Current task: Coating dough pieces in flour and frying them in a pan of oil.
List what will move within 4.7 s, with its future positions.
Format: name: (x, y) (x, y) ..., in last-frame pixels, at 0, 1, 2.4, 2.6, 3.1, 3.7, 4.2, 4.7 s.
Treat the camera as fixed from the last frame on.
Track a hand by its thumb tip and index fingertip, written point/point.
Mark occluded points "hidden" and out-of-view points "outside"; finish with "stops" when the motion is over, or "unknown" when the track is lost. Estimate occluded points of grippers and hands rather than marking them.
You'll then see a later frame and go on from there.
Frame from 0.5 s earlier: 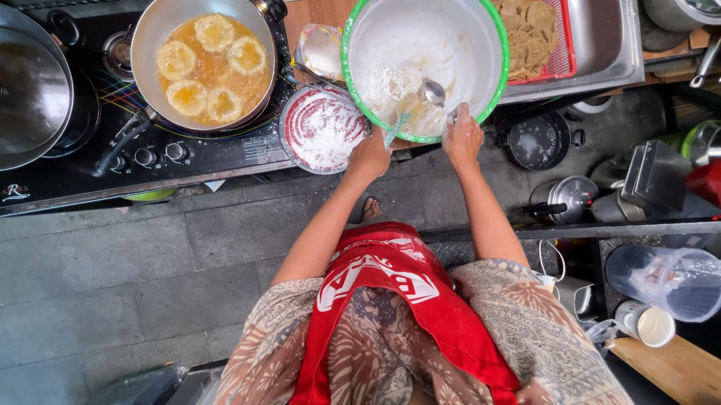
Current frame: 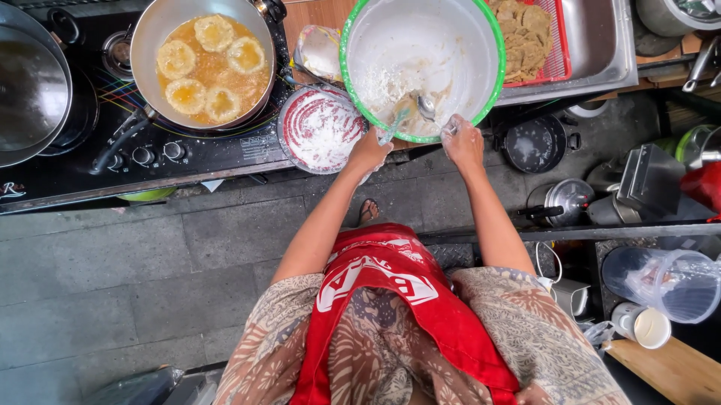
spatula with light blue handle: (398, 121) (401, 120) (401, 113) (401, 109) (386, 99) (369, 80) (370, 79) (365, 72)
metal spoon: (427, 107) (417, 90) hidden hidden (411, 113) (414, 102) (420, 104) (429, 100)
left hand: (397, 144)/(377, 127) (395, 122)/(399, 136) (391, 141)/(381, 124) (390, 140)/(380, 123) (380, 131)/(364, 118) (351, 109)/(353, 96) (349, 90)/(354, 88) (343, 94)/(355, 67)
right hand: (445, 131)/(448, 134) (439, 141)/(436, 142) (438, 127)/(438, 121) (432, 135)/(432, 132) (430, 115)/(433, 113) (436, 95)/(431, 92) (441, 97)/(422, 98) (456, 97)/(445, 97)

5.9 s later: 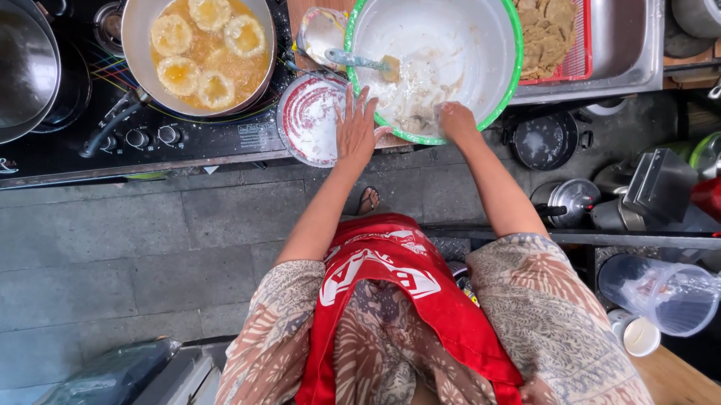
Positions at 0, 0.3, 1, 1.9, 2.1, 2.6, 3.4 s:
metal spoon: (426, 121) (420, 116) (428, 121) (417, 116) (409, 110) (345, 126) (349, 128)
small lump of dough: hidden hidden hidden (399, 111) (386, 97) (337, 125) (337, 130)
left hand: (391, 128)/(375, 100) (392, 128)/(375, 97) (390, 128)/(374, 92) (391, 125)/(370, 82) (354, 118)/(332, 78) (311, 162)/(318, 127) (330, 157)/(345, 124)
right hand: (440, 114)/(442, 113) (442, 109)/(444, 110) (439, 127)/(436, 121) (423, 122)/(422, 120) (419, 116)/(421, 113) (358, 124)/(361, 126) (366, 132)/(363, 134)

